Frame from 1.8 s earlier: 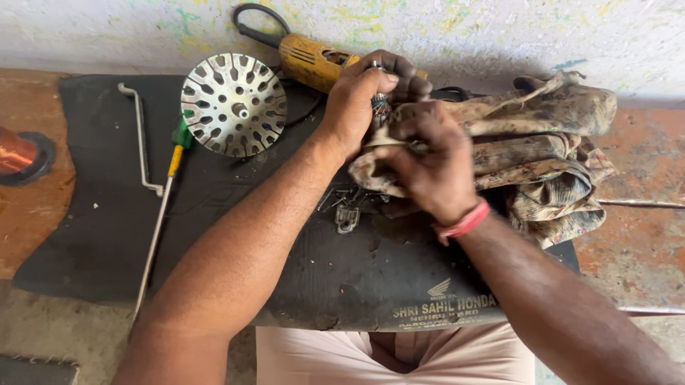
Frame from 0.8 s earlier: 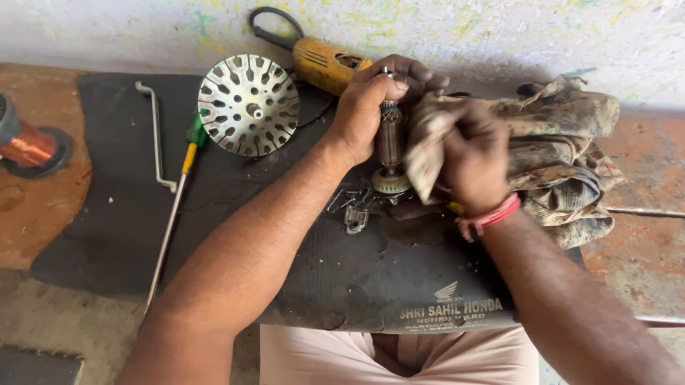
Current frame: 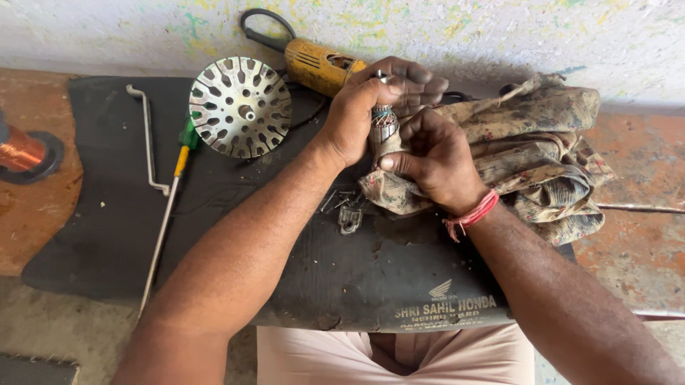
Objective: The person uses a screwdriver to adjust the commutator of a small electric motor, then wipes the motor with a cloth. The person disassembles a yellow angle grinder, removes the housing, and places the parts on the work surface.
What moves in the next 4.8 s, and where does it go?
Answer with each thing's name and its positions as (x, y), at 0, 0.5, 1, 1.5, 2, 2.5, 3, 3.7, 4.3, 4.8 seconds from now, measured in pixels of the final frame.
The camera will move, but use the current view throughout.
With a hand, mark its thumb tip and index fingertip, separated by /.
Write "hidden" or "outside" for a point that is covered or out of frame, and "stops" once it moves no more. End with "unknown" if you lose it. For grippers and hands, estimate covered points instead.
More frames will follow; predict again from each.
small motor armature: (384, 126) (381, 140) (380, 115) (390, 137) (380, 118) (389, 119) (371, 133) (371, 135) (380, 130) (376, 131)
dirty patterned cloth: (514, 155) (520, 151) (514, 157) (512, 141) (496, 135) (540, 150) (528, 146) (530, 146) (492, 147) (537, 140)
left hand: (390, 90)/(423, 77) (380, 65)/(422, 75) (356, 52)/(426, 71) (420, 121)/(408, 101) (413, 106)/(404, 59) (389, 140)/(411, 101) (402, 155)/(421, 130) (404, 160)/(421, 135) (420, 155)/(421, 125) (417, 156)/(418, 128)
right hand: (388, 160)/(402, 140) (402, 147)/(405, 143) (386, 148)/(406, 137) (502, 89)/(506, 92) (511, 86)/(516, 83) (457, 112)/(463, 109) (441, 141)/(447, 141) (441, 140)/(445, 146) (516, 96)/(513, 100) (432, 141)/(432, 134)

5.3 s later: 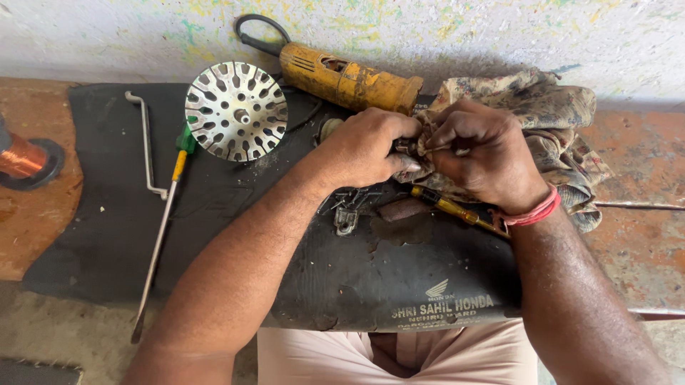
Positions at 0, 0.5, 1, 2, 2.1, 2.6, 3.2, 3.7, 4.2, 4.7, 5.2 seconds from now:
small motor armature: (370, 139) (372, 138) (375, 144) (376, 126) (376, 126) (373, 124) (373, 133) (370, 135) (373, 129) (374, 132) (384, 125)
dirty patterned cloth: (530, 139) (531, 140) (527, 136) (532, 144) (532, 144) (490, 146) (528, 138) (527, 138) (484, 137) (532, 148) (520, 131)
left hand: (418, 171)/(415, 145) (419, 168)/(420, 142) (414, 172)/(418, 152) (415, 136)/(409, 119) (413, 137)/(408, 121) (415, 140)/(417, 113) (402, 156)/(415, 130) (407, 150)/(416, 135) (410, 151)/(418, 111) (401, 145)/(417, 124) (415, 143)/(417, 107)
right hand: (432, 155)/(438, 155) (429, 151)/(434, 147) (440, 136)/(437, 145) (429, 132)/(435, 135) (428, 133)/(433, 139) (471, 105)/(474, 111) (433, 141)/(439, 140) (443, 117)/(446, 116) (488, 100)/(478, 108) (438, 128)/(442, 128) (624, 60)/(622, 64)

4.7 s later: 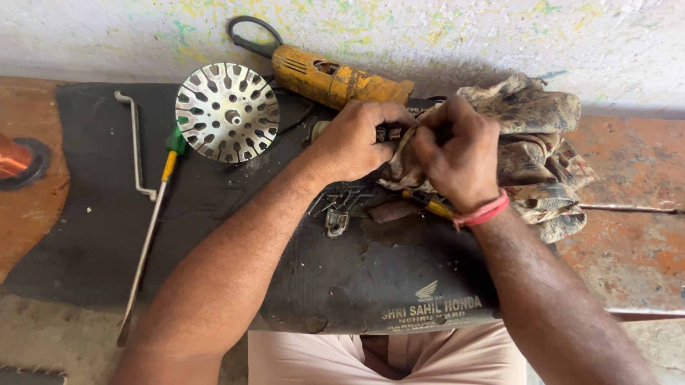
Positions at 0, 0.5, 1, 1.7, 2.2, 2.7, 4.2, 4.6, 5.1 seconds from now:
small motor armature: (366, 133) (376, 125) (383, 110) (445, 127) (554, 150) (550, 147) hidden hidden hidden
dirty patterned cloth: (519, 150) (506, 133) (543, 150) (606, 180) stops
round slotted metal stator disc: (227, 112) (227, 112) (227, 112) (227, 112) (227, 112) (227, 112) (236, 116) (165, 69) (129, 91)
yellow angle grinder body with cord: (370, 89) (370, 89) (370, 89) (370, 89) (370, 89) (370, 89) (366, 100) (393, 120) (397, 117)
yellow vented grinder rear housing: (303, 71) (303, 71) (303, 71) (303, 71) (303, 71) (303, 71) (298, 69) (344, 85) (364, 89)
left hand: (392, 146)/(408, 125) (406, 144)/(408, 108) (408, 130)/(406, 98) (395, 111)/(396, 86) (351, 65)/(346, 62) (356, 78)/(350, 74) (259, 84)/(219, 65) (160, 30)/(122, 38) (91, 58)/(70, 71)
right hand: (429, 130)/(432, 130) (606, 66)/(604, 69) unknown

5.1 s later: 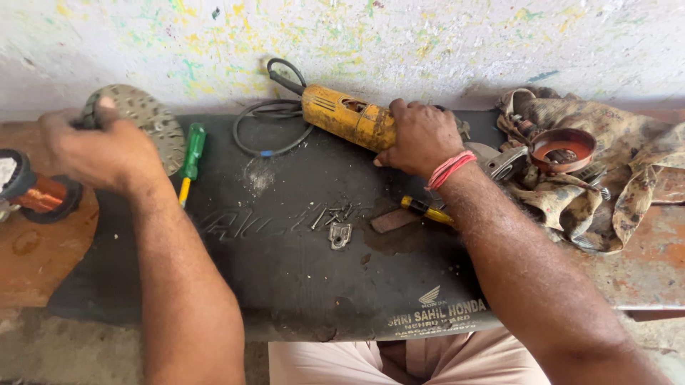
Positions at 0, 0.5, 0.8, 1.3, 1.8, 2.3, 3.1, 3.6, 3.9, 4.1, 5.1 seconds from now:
round slotted metal stator disc: (137, 128) (119, 142) (110, 154) stops
yellow angle grinder body with cord: (381, 128) (381, 129) (379, 124) (352, 115) (323, 131) (317, 142) (324, 133) (295, 139) (306, 146) (298, 151) (292, 156)
yellow vented grinder rear housing: (332, 110) (332, 109) (320, 98) (284, 96) (332, 121) (337, 134) (391, 71) (363, 131) (352, 142) (343, 151) (355, 163)
left hand: (103, 104)/(85, 117) (111, 127)/(57, 125) (161, 77)/(146, 77) (322, 121)/(298, 79) (351, 132)/(318, 86) (358, 143)/(326, 92) (353, 157)/(325, 86) (285, 156)/(303, 108) (297, 154)/(310, 115) (307, 172)/(312, 120) (302, 183)/(307, 123)
right hand: (379, 164)/(401, 118) (384, 163)/(402, 119) (373, 155)/(389, 104) (352, 146)/(351, 89) (348, 138)/(346, 95) (358, 155)/(345, 108) (415, 63)/(399, 63) (366, 137)/(383, 87) (355, 169)/(358, 121) (346, 180)/(359, 135) (371, 186)/(371, 147)

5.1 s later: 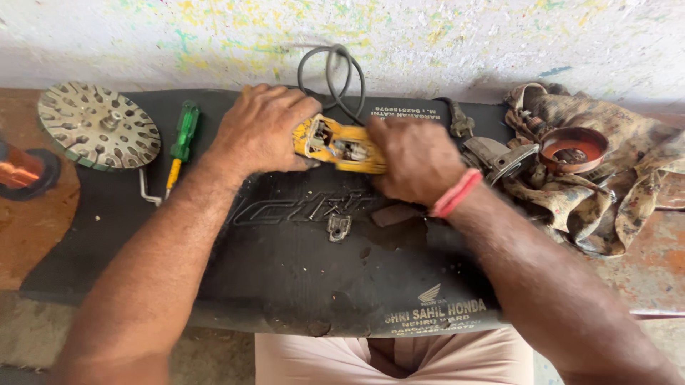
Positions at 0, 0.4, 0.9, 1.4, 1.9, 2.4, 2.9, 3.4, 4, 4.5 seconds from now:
yellow angle grinder body with cord: (303, 137) (303, 116) (313, 121) (312, 119) (295, 109) (270, 103) (264, 121) (251, 121) (254, 122) (258, 122)
yellow vented grinder rear housing: (369, 150) (405, 127) (411, 117) (411, 115) (409, 94) (401, 50) (404, 69) (389, 66) (397, 71) (408, 70)
left hand: (306, 169)/(316, 106) (311, 149)/(307, 87) (317, 156)/(312, 94) (320, 155)/(311, 90) (313, 145)/(296, 85) (299, 131)/(276, 69) (389, 131)/(367, 40) (376, 123)/(350, 45) (381, 135)/(348, 47) (383, 138)/(362, 45)
right hand: (380, 176)/(382, 136) (419, 151)/(405, 96) (427, 134)/(410, 82) (430, 134)/(407, 84) (416, 132)/(418, 69) (428, 96)/(438, 74) (446, 87)/(455, 65) (489, 54)/(502, 49) (504, 59)/(484, 60) (423, 137)/(456, 25)

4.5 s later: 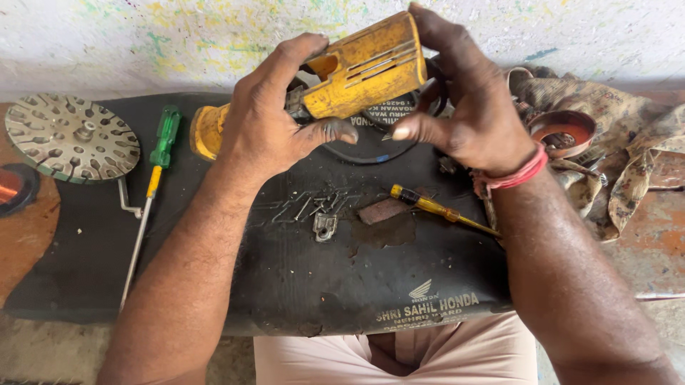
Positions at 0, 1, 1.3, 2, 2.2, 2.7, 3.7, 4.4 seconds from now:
yellow angle grinder body with cord: (222, 130) (223, 119) (222, 122) (262, 137) (273, 135) (287, 138) (309, 139) (271, 123)
yellow vented grinder rear housing: (366, 68) (401, 67) (450, 64) (486, 100) (486, 100) (486, 100) (486, 100) (459, 101)
left hand: (358, 139)/(324, 43) (299, 98)/(270, 72) (283, 83)/(253, 62) (364, 156)/(364, 121) (369, 163)/(372, 117) (487, 325)/(513, 273) (312, 175)/(304, 112) (279, 161)/(269, 95)
right hand: (397, 136)/(421, 15) (404, 124)/(433, 56) (436, 98)/(453, 42) (422, 133)/(434, 46) (403, 153)/(403, 125) (406, 152)/(417, 136) (383, 134)/(378, 116) (458, 78)/(475, 63)

